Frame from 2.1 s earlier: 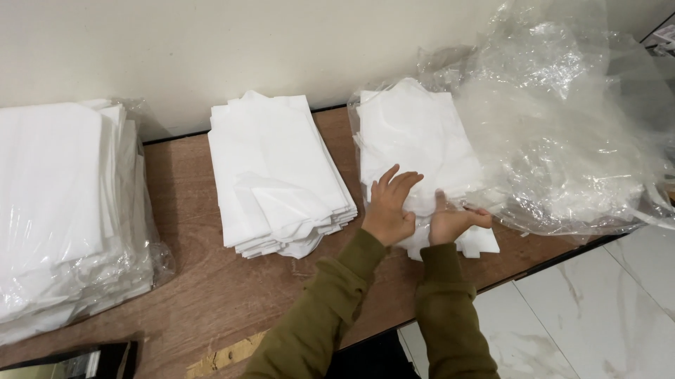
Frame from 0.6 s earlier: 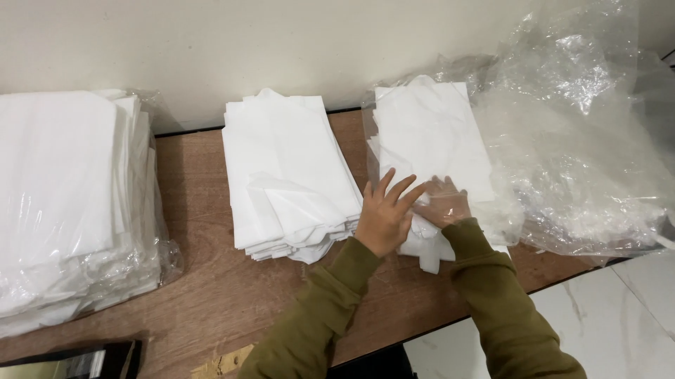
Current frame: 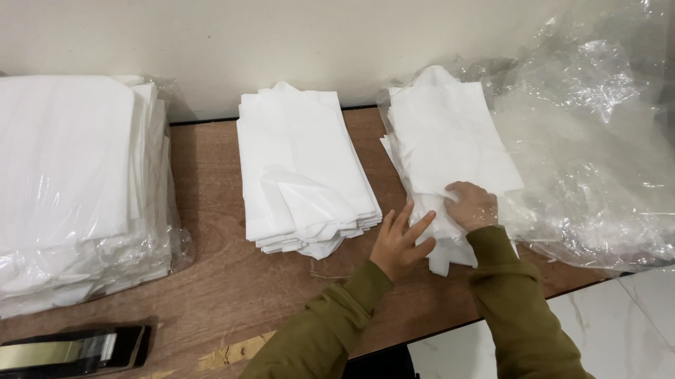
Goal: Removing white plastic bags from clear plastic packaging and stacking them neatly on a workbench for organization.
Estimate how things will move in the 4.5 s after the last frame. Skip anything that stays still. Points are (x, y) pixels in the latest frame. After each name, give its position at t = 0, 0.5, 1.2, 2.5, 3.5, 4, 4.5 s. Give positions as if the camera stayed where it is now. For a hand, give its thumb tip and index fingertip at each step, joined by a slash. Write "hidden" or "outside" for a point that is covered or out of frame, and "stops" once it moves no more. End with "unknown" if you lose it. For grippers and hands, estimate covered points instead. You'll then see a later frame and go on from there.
white folded tote bag: (450, 135) (431, 147) stops
white folded tote bag: (302, 160) (302, 160) (302, 160) (282, 193) (303, 194) (393, 259) (501, 337)
clear plastic packaging bag: (451, 163) (446, 166) (439, 170) stops
left hand: (419, 232)/(428, 238) (404, 226)/(438, 212) (302, 237)/(303, 222) (226, 238)/(220, 229) (273, 262)/(256, 223) unknown
right hand: (443, 197)/(447, 190) (456, 202)/(487, 151) (382, 275)/(368, 259) (332, 226)/(343, 212) (374, 274)/(382, 271) unknown

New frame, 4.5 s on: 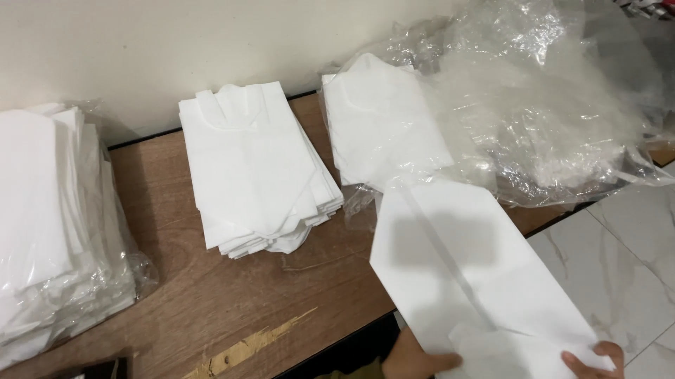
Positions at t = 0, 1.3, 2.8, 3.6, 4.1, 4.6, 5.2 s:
white folded tote bag: (477, 290) (395, 145) (375, 125) (380, 123) (391, 108) (395, 109) (387, 122)
left hand: (460, 360)/(435, 316) (373, 218)/(356, 210) (380, 217)/(361, 190) (379, 227)/(354, 199) (387, 230)/(350, 207) (387, 230)/(363, 208) (389, 236)/(348, 205)

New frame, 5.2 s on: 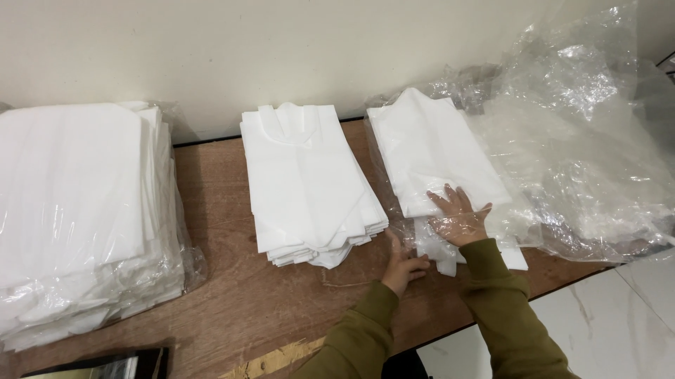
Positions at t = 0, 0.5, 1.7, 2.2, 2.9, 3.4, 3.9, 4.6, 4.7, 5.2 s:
white folded tote bag: (304, 177) (304, 177) (304, 177) (299, 178) (290, 203) (296, 195) (286, 190) (286, 187) (284, 186) (309, 207)
left hand: (430, 265)/(389, 229) (423, 259)/(411, 220) (365, 263)/(376, 248) (270, 226)/(245, 220) (252, 236)/(231, 221) (253, 238)/(243, 214) (253, 238)/(232, 213) (261, 245)/(244, 214) (252, 249)/(241, 212) (283, 248)/(271, 216)
right hand: (490, 201)/(456, 183) (431, 215)/(435, 187) (427, 286)/(415, 261) (336, 203)/(354, 190) (321, 219)/(349, 196) (318, 220)/(352, 193) (326, 214)/(346, 193) (338, 208)/(353, 177) (339, 208)/(360, 171) (370, 234)/(380, 203)

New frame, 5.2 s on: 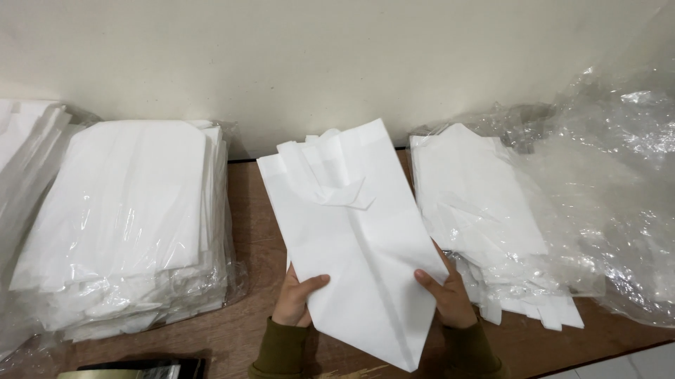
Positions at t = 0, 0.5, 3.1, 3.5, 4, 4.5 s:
white folded tote bag: (353, 237) (446, 280) (542, 357) (541, 343) (533, 320) (514, 282)
left hand: (330, 278)/(319, 243) (392, 328)/(398, 298) (455, 278)/(503, 277) (448, 278)/(513, 268) (455, 283)/(515, 271) (451, 283)/(509, 269)
right hand: (417, 273)/(427, 241) (505, 349)/(529, 317) outside outside outside/(607, 365) (565, 327)/(585, 301)

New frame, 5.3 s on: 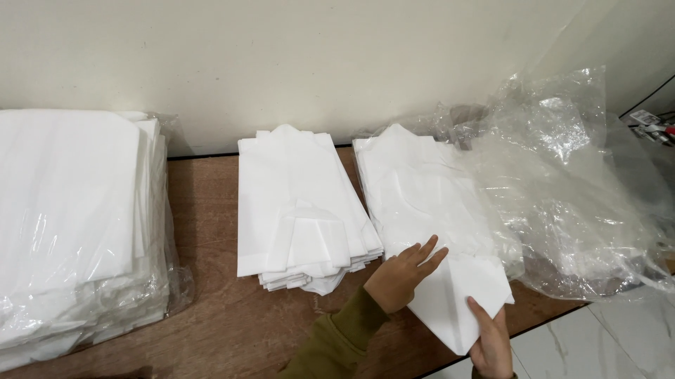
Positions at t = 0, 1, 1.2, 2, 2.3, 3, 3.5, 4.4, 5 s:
white folded tote bag: (443, 247) (437, 228) (437, 223) (430, 201) (430, 195) (422, 195) (418, 192) (419, 188) (416, 193)
clear plastic packaging bag: (432, 195) (436, 199) (435, 200) (432, 203) (432, 204) stops
left hand: (399, 274)/(444, 252) (407, 274)/(444, 252) (410, 276)/(444, 253) (408, 283)/(444, 256) (407, 283)/(442, 255) (404, 285)/(438, 256) (399, 281)/(436, 255) stops
right hand: (471, 297)/(485, 281) (455, 281)/(472, 266) (455, 272)/(473, 257) (446, 249)/(475, 241) (445, 238)/(476, 230) (444, 237)/(457, 224) (438, 240)/(441, 229) (428, 243)/(422, 239) (418, 252)/(433, 226)

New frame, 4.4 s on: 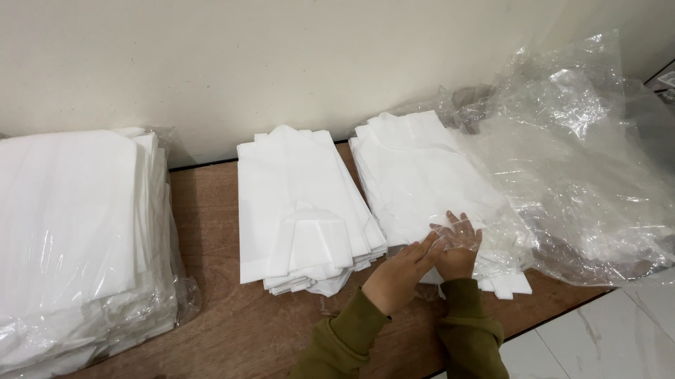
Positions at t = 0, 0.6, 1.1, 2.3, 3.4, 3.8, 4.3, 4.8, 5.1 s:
white folded tote bag: (292, 204) (292, 204) (292, 204) (292, 204) (297, 217) (293, 224) (272, 202) (286, 224) (283, 226)
left hand: (401, 275)/(443, 243) (401, 280)/(441, 245) (402, 278)/(442, 243) (420, 290)/(432, 292) (257, 272)/(242, 265) (257, 262)/(241, 258) (241, 256)/(231, 245) (264, 277)/(236, 253) (264, 273)/(227, 248)
right hand: (436, 234)/(430, 229) (426, 243)/(440, 216) (438, 234)/(461, 216) (476, 258)/(477, 245) (351, 238)/(365, 234) (350, 242)/(364, 243) (348, 233)/(366, 228) (356, 229)/(363, 236) (346, 242)/(360, 231)

